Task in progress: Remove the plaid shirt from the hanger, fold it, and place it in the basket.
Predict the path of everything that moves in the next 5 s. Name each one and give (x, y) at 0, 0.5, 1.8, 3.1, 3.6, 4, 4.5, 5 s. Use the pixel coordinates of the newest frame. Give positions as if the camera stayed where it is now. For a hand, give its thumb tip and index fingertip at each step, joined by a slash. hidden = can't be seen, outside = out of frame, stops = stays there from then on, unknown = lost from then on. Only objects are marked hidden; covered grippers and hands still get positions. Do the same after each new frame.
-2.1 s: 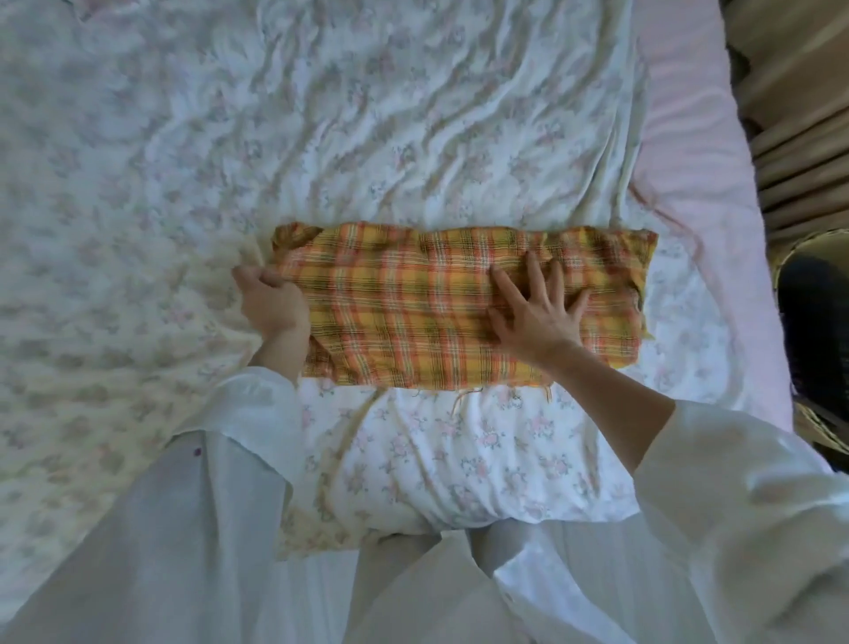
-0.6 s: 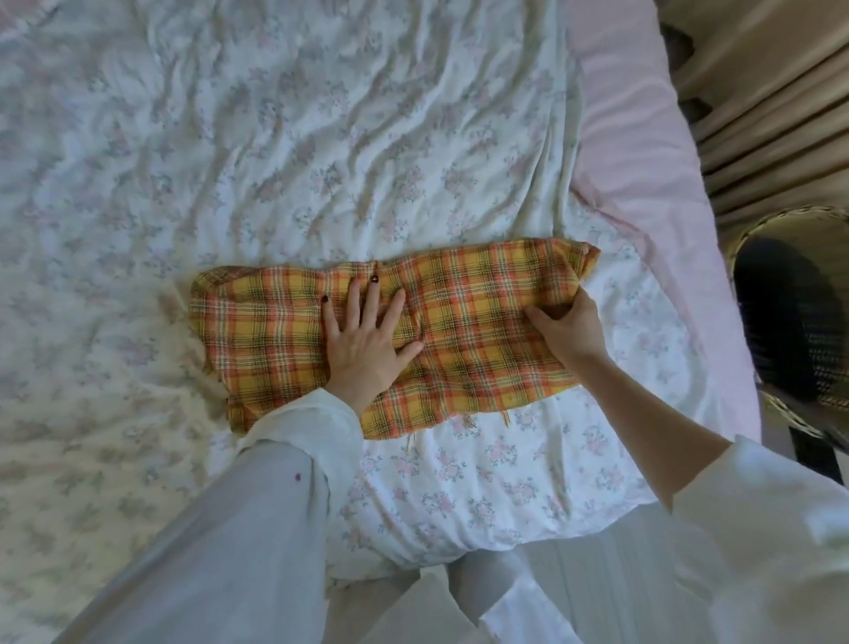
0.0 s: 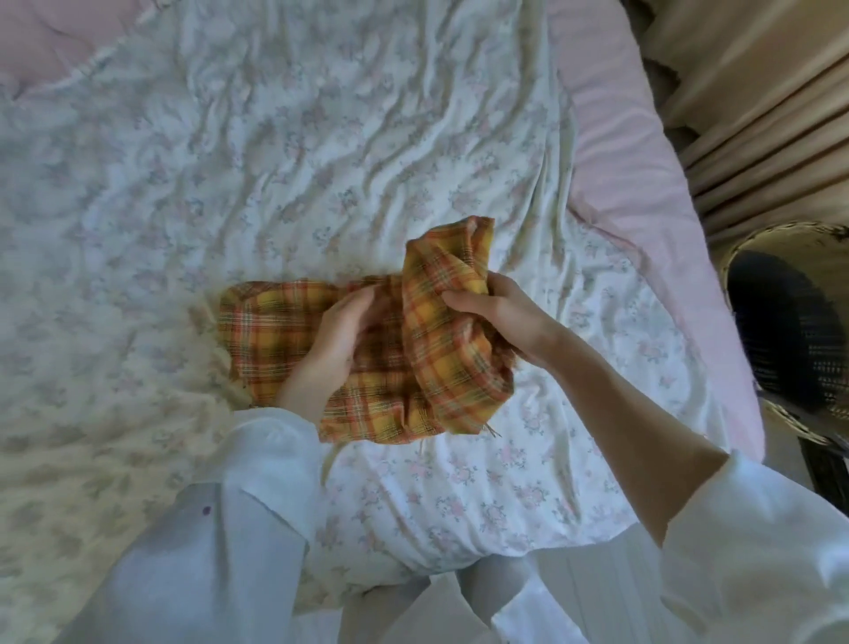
yellow plaid shirt: (391, 352) (314, 368) (758, 485) (824, 333) (695, 341) (688, 343) (682, 349) (682, 349)
left hand: (377, 288)/(387, 288) (266, 324)/(246, 315) (842, 336)/(802, 387) (826, 315)/(782, 276) (672, 329)/(662, 302) (671, 359)/(682, 319) (702, 353)/(713, 313) outside
right hand: (438, 295)/(436, 284) (315, 363)/(293, 355) outside/(824, 428) outside (712, 350)/(719, 345) (691, 363)/(703, 329) (732, 362)/(738, 335) outside

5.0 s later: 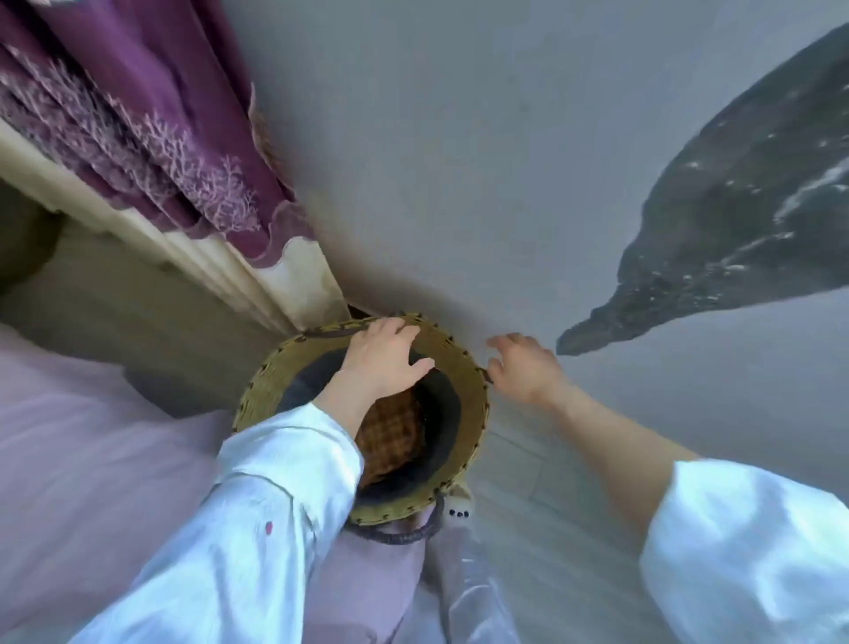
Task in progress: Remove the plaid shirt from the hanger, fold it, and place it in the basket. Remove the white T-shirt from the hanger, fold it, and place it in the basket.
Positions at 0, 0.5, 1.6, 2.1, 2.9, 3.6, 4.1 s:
left hand: (432, 353)/(415, 319) outside unknown
right hand: (492, 354)/(486, 337) outside unknown

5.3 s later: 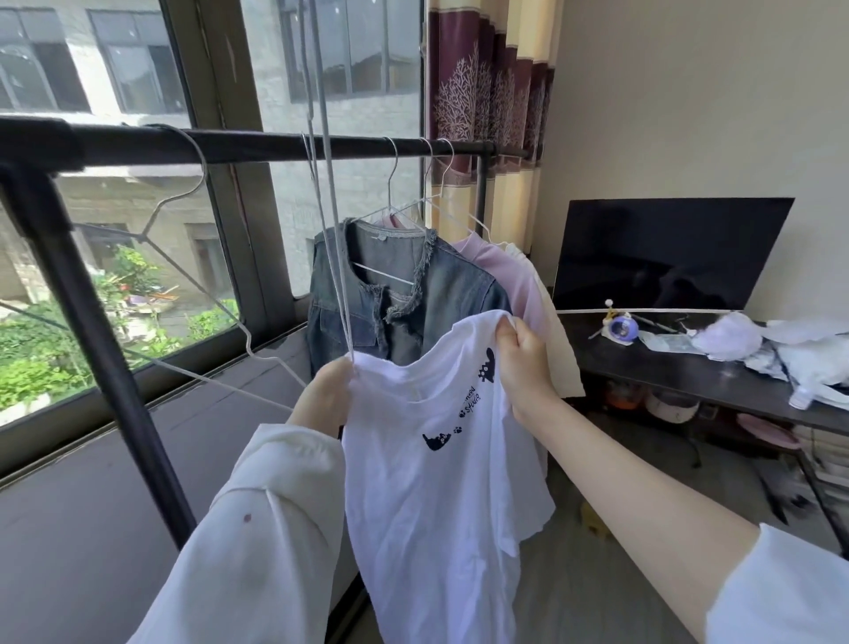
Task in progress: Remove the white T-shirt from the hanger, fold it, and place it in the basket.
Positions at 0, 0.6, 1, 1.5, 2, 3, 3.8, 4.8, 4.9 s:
white T-shirt with black cat print: (435, 491) (513, 599) outside hidden hidden hidden hidden hidden hidden
white wire hanger: (329, 206) (392, 268) hidden hidden hidden hidden hidden hidden hidden
left hand: (349, 372)/(390, 375) (498, 475)/(486, 490) (782, 643)/outside unknown
right hand: (501, 315)/(488, 337) (640, 502)/(637, 528) outside unknown

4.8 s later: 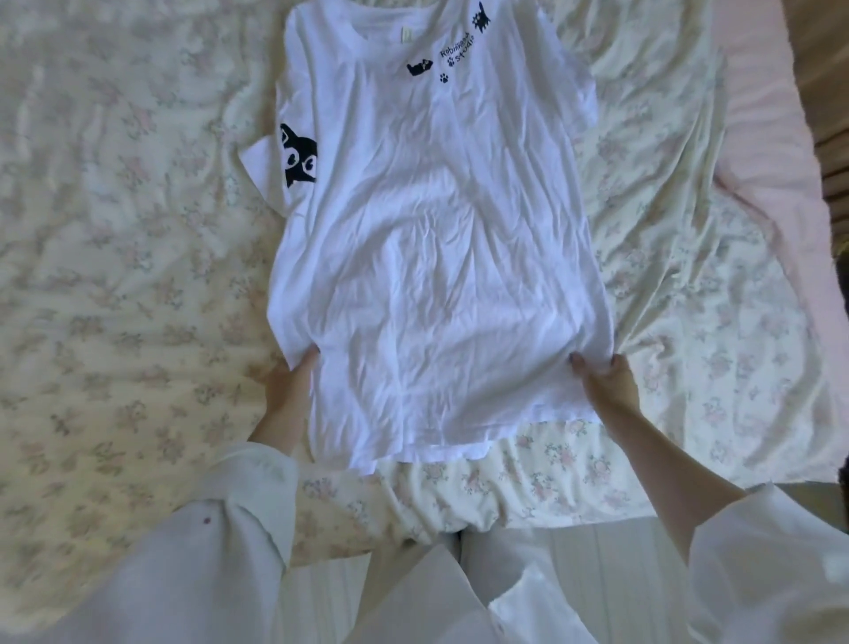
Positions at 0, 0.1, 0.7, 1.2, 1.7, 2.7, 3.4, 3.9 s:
white T-shirt with black cat print: (438, 239) (439, 240) (438, 240) (432, 232) (415, 213) (405, 212) (416, 224) (411, 205)
left hand: (318, 349)/(309, 363) (322, 372)/(317, 381) (310, 362)/(271, 329) (285, 188)/(252, 188) (105, 71)/(117, 78) (135, 54)/(82, 49) (463, 132)/(453, 81) (537, 121)/(537, 65)
right hand: (575, 354)/(591, 362) (589, 371)/(587, 381) (613, 361)/(642, 324) (502, 197)/(506, 158) (424, 156)/(419, 115) (427, 160)/(420, 128) (585, 95)/(572, 115) (703, 55)/(707, 64)

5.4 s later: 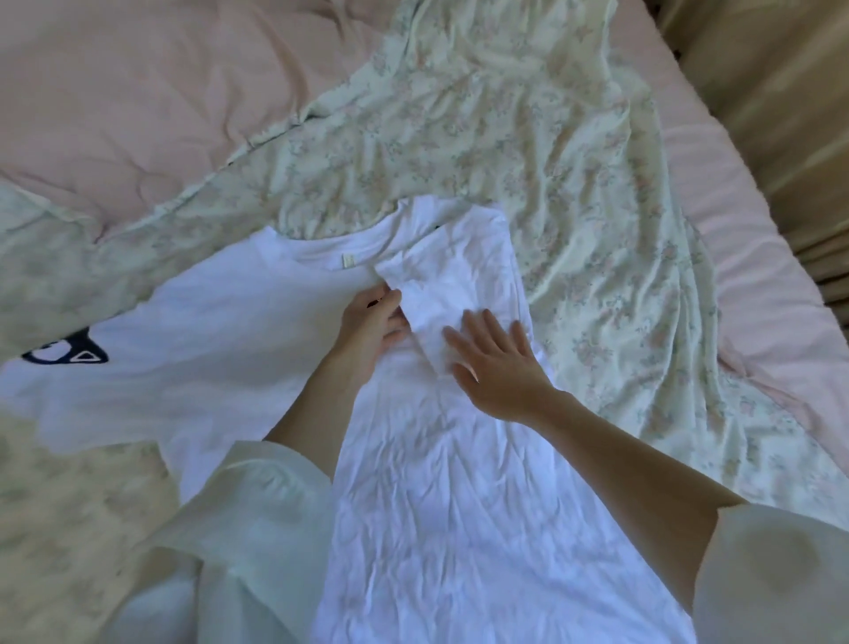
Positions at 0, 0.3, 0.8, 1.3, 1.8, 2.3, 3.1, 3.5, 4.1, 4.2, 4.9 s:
white T-shirt with black cat print: (411, 458) (372, 470) (369, 478) (392, 459) (400, 457) (405, 451) (407, 441) (398, 430) (408, 451) (412, 453) (412, 424)
left hand: (400, 292)/(410, 290) (213, 379)/(205, 368) (86, 408)/(86, 407) (213, 389)/(218, 375) (266, 364)/(258, 334) (322, 430)/(312, 421) (301, 275)/(301, 249) (214, 258)/(211, 244) (305, 348)/(277, 310) (318, 358)/(280, 314) (306, 286)/(250, 224)
right hand: (456, 360)/(451, 318) (386, 392)/(385, 340) (285, 431)/(279, 402) (358, 331)/(322, 351) (404, 350)/(387, 340) (386, 354)/(390, 365) (397, 323)/(405, 342) (395, 278)/(392, 290) (389, 379)/(387, 358) (404, 376)/(400, 360) (439, 237)/(466, 173)

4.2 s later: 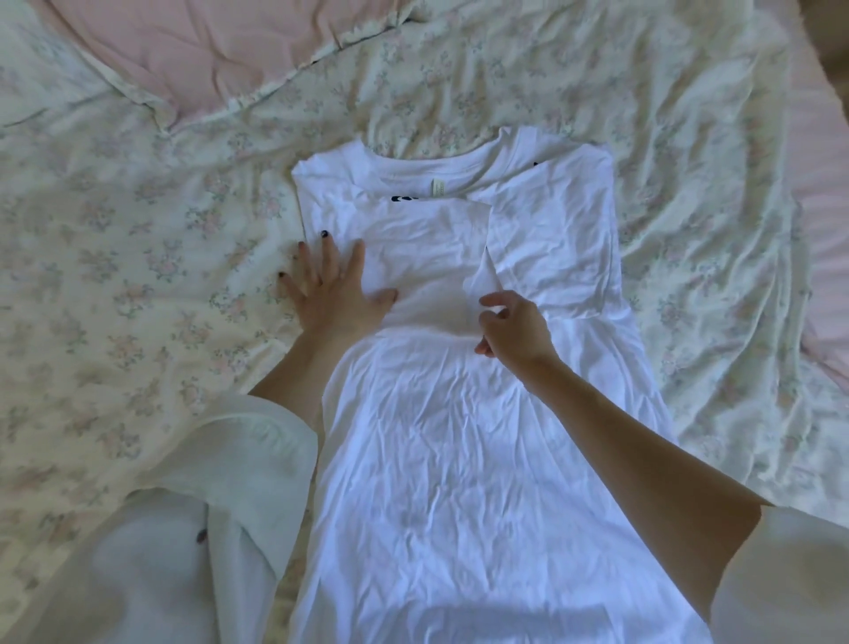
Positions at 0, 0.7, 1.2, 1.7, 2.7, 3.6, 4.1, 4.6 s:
white T-shirt with black cat print: (478, 392) (476, 365) (493, 402) (501, 497) (509, 494) (510, 402) (497, 455) (496, 464)
left hand: (394, 286)/(357, 237) (386, 211)/(334, 134) (372, 225)/(358, 242) (362, 472)/(383, 449) (374, 400)/(367, 352) (320, 299)/(325, 272) (341, 559)/(366, 524) (470, 458)/(460, 406)
right hand: (489, 314)/(481, 299) (533, 176)/(573, 110) (574, 187)/(586, 196) (643, 422)/(610, 370) (604, 371)/(593, 310) (720, 273)/(722, 253) (664, 549)/(651, 519) (538, 446)/(533, 393)

